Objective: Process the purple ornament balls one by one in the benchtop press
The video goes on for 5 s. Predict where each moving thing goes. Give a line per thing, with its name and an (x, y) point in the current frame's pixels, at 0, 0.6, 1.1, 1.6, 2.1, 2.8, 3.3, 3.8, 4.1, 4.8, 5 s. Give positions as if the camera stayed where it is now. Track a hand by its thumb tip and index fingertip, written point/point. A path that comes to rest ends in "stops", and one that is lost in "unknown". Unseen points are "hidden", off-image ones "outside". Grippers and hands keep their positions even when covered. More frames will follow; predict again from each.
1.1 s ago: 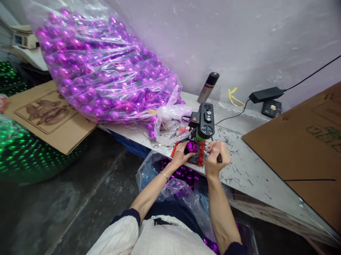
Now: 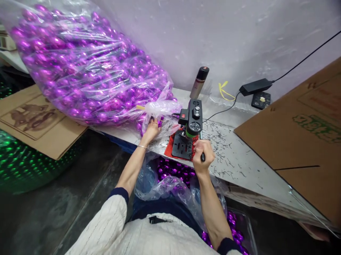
purple ornament ball: (158, 123) (172, 142) (178, 143) (184, 144) (184, 145) (185, 146) (185, 146) (184, 147) (177, 173) hidden hidden
left hand: (163, 126)/(158, 118) (175, 142)/(171, 136) (184, 149)/(178, 138) (187, 150)/(184, 138) (188, 151)/(185, 139) (188, 152)/(185, 139) (188, 151)/(185, 139) (187, 155)/(182, 140) (181, 185)/(179, 165) (158, 122)/(157, 122) (161, 126)/(158, 119)
right hand: (200, 145)/(194, 152) (200, 145)/(194, 150) (200, 145)/(194, 150) (199, 145)/(193, 150) (196, 149)/(191, 153) (197, 151)/(192, 154) (196, 153)/(191, 155) (204, 141)/(197, 149) (200, 146)/(194, 153) stops

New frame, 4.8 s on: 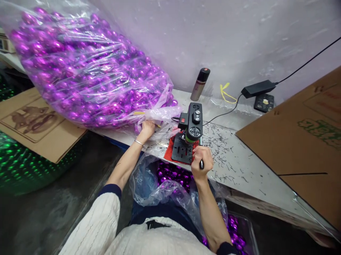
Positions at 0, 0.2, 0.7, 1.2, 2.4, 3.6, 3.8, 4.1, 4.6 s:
purple ornament ball: hidden (157, 126) (171, 143) (179, 145) (184, 148) (183, 149) (177, 171) hidden hidden
left hand: (158, 125)/(157, 125) (161, 129)/(158, 122) (170, 140)/(172, 139) (183, 149)/(177, 141) (186, 155)/(183, 142) (185, 157)/(181, 143) (180, 181)/(178, 163) (170, 156)/(174, 153) (162, 124)/(161, 122)
right hand: (198, 152)/(192, 158) (198, 152)/(192, 158) (202, 147)/(196, 155) (203, 147)/(196, 154) (197, 157)/(191, 159) (204, 147)/(197, 155) (201, 149)/(195, 157) stops

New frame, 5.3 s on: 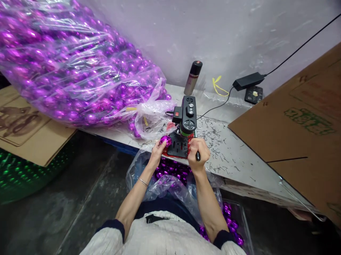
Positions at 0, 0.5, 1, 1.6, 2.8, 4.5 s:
black press lever handle: (198, 155) (198, 155) (199, 156) (195, 158) (191, 158) (197, 156)
purple ornament ball: (166, 142) (177, 142) (179, 142) (180, 142) (180, 141) hidden
left hand: (166, 141)/(167, 139) (181, 148)/(175, 136) (183, 149)/(178, 137) (183, 148)/(179, 136) (183, 148)/(178, 136) (154, 116)/(149, 116)
right hand: (194, 143)/(188, 149) (194, 143)/(188, 148) (194, 144)/(189, 149) (192, 147)/(186, 151) (190, 150)/(185, 154) (194, 145)/(188, 152)

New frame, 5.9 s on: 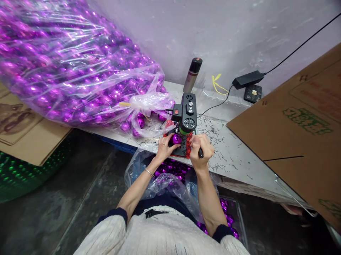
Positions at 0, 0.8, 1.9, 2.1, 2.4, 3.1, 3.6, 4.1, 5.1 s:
black press lever handle: (200, 152) (193, 158) (204, 148) (199, 153) (196, 155) (199, 153) (201, 151) (199, 154) (193, 158)
purple ornament ball: (176, 139) (178, 141) (177, 144) (177, 159) hidden hidden hidden hidden hidden
purple ornament ball: hidden hidden hidden hidden hidden (169, 138) (176, 139) (179, 141) (179, 141)
left hand: (179, 145)/(175, 134) (181, 148)/(178, 135) (179, 153)/(176, 138) (178, 170)/(174, 148) (160, 113)/(161, 115) (171, 139)/(167, 131) (180, 145)/(175, 134) (182, 147)/(177, 134) (182, 147)/(178, 135)
right hand: (195, 139)/(190, 147) (190, 148)/(185, 151) (198, 136)/(192, 146) (196, 140)/(190, 148) (193, 143)/(188, 150) (195, 140)/(189, 148) (196, 138)/(190, 144) (194, 142)/(188, 147) (191, 150)/(186, 152)

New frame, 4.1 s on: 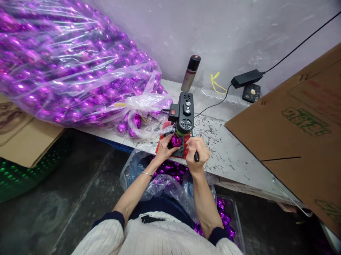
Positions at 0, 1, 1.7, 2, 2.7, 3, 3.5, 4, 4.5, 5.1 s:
black press lever handle: (196, 156) (190, 160) (196, 156) (190, 159) (199, 157) (198, 155) (194, 158) stops
purple ornament ball: (176, 141) (176, 141) (176, 141) (176, 141) (177, 141) (174, 155) hidden hidden hidden hidden
purple ornament ball: hidden hidden hidden hidden hidden hidden hidden (158, 121) (161, 147) (170, 142)
left hand: (180, 147)/(175, 135) (180, 148)/(175, 135) (180, 147)/(175, 135) (180, 148)/(175, 135) (180, 148)/(175, 135) (174, 162)/(175, 149) (155, 121)/(152, 116) (158, 117)/(159, 119) (162, 145)/(162, 138) (174, 147)/(170, 134)
right hand: (191, 143)/(185, 149) (188, 151)/(183, 153) (192, 145)/(186, 151) (188, 149)/(183, 154) (193, 144)/(187, 151) (193, 142)/(187, 149) (191, 145)/(185, 152) stops

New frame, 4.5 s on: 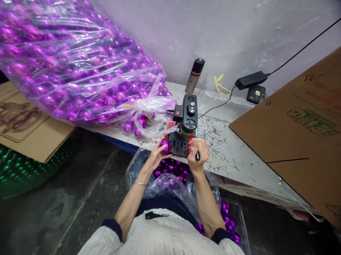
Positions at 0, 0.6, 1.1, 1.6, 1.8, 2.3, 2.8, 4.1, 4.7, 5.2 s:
black press lever handle: (198, 155) (198, 155) (198, 155) (195, 157) (195, 158) (189, 158) (201, 153) (198, 154) stops
purple ornament ball: (166, 147) (174, 142) (180, 141) (180, 141) (180, 142) (180, 141) (177, 155) hidden hidden hidden
purple ornament ball: hidden hidden hidden hidden hidden hidden hidden (168, 138) (177, 140) (179, 142)
left hand: (166, 145)/(166, 138) (178, 147)/(174, 134) (182, 147)/(180, 135) (183, 147)/(179, 135) (182, 148)/(179, 135) (182, 147)/(179, 135) (179, 164)/(178, 149) (169, 136)/(167, 131) (180, 147)/(177, 135) (181, 148)/(179, 136)
right hand: (194, 144)/(188, 150) (194, 144)/(188, 149) (194, 144)/(188, 149) (192, 147)/(187, 151) (191, 149)/(187, 151) (190, 150)/(186, 153) (198, 140)/(192, 148) (195, 143)/(189, 149) stops

